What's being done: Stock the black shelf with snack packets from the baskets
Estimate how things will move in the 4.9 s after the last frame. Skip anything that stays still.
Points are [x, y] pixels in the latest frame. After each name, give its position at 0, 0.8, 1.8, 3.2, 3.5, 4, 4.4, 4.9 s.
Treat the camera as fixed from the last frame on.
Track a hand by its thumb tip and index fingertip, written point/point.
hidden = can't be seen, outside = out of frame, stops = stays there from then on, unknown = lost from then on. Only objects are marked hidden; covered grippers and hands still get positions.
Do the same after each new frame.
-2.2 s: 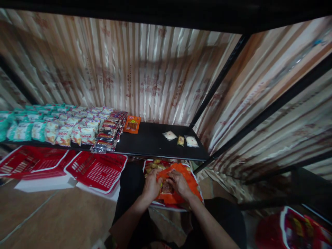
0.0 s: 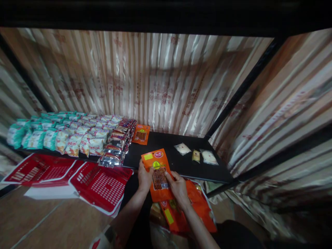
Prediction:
orange snack packet: [158, 176] [152, 169] [143, 164] [144, 155] [144, 152] [142, 146] [142, 142] [143, 139]
left hand: [151, 167]/[144, 159] [145, 164]/[148, 162] [141, 158]/[144, 162] [140, 150]/[140, 151] [139, 148]/[137, 146] [141, 146]/[139, 143] [142, 143]/[141, 140] [142, 141]/[141, 138]
right hand: [166, 172]/[164, 177] [150, 165]/[148, 165] [143, 163]/[140, 160] [150, 155]/[154, 149] [149, 152]/[147, 148] [147, 146]/[146, 143] [147, 142]/[146, 140] [147, 140]/[145, 138]

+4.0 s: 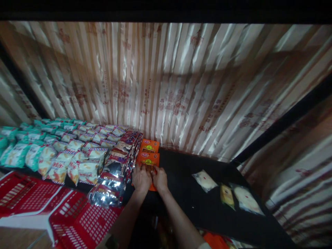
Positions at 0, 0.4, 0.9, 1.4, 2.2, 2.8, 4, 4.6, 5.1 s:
orange snack packet: [147, 171] [148, 164] [148, 160] [149, 159] [148, 158] [146, 157] stops
left hand: [146, 172]/[144, 166] [148, 168]/[146, 163] [148, 164]/[147, 159] [148, 164]/[146, 159] [147, 164]/[146, 158] [156, 171]/[156, 168] outside outside outside
right hand: [154, 172]/[153, 167] [154, 165]/[152, 161] [153, 161]/[152, 158] [154, 161]/[152, 157] [153, 161]/[153, 156] [161, 169]/[158, 165] outside outside/[180, 246] outside

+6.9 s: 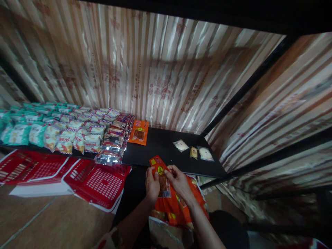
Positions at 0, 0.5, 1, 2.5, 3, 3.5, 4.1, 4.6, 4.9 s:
orange snack packet: [162, 178] [155, 180] [151, 177] [143, 161] [141, 154] [141, 149] [140, 144] [140, 140] [140, 138]
right hand: [165, 170]/[167, 172] [153, 169]/[154, 169] [151, 172]/[150, 168] [148, 157]/[150, 156] [147, 153]/[147, 150] [147, 149]/[148, 145] [146, 145]/[147, 141] [146, 140]/[147, 138] [146, 139]/[147, 136]

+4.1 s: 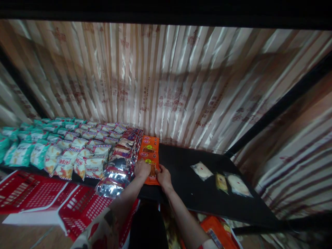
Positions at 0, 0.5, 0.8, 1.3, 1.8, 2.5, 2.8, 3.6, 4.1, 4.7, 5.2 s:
orange snack packet: [149, 169] [149, 163] [149, 160] [149, 158] [149, 158] [149, 158] [149, 160] [149, 160] [146, 158] stops
left hand: [145, 164]/[144, 162] [145, 158]/[145, 157] [147, 157]/[145, 155] [149, 155]/[146, 155] unknown
right hand: [157, 169]/[157, 164] [157, 163]/[157, 159] [156, 161]/[157, 157] [156, 159]/[157, 155] [155, 159]/[156, 156] [156, 159]/[155, 156] [157, 158]/[156, 156] [158, 162]/[158, 157] [173, 186]/[167, 179] [204, 244]/[197, 229] outside/[191, 226]

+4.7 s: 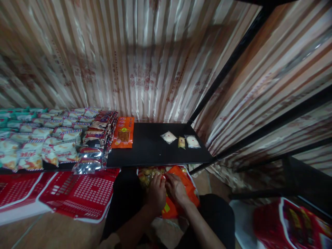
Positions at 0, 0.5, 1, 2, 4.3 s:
orange snack packet: [171, 202] [170, 199] [170, 202] [169, 206] [111, 225]
left hand: [162, 188]/[165, 179] [160, 204]/[160, 189] [153, 195]/[153, 186] [151, 188]/[153, 189] unknown
right hand: [168, 182]/[165, 175] [170, 193]/[161, 175] [168, 192]/[162, 175] [167, 175]/[166, 178] [148, 190]/[148, 196]

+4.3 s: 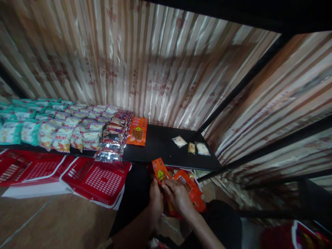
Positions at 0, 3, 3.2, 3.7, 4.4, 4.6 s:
orange snack packet: [163, 183] [139, 146] [139, 144] [139, 140] stops
right hand: [163, 184]/[161, 190] [146, 146]/[145, 147] [146, 144]/[146, 142] [146, 140]/[146, 137] stops

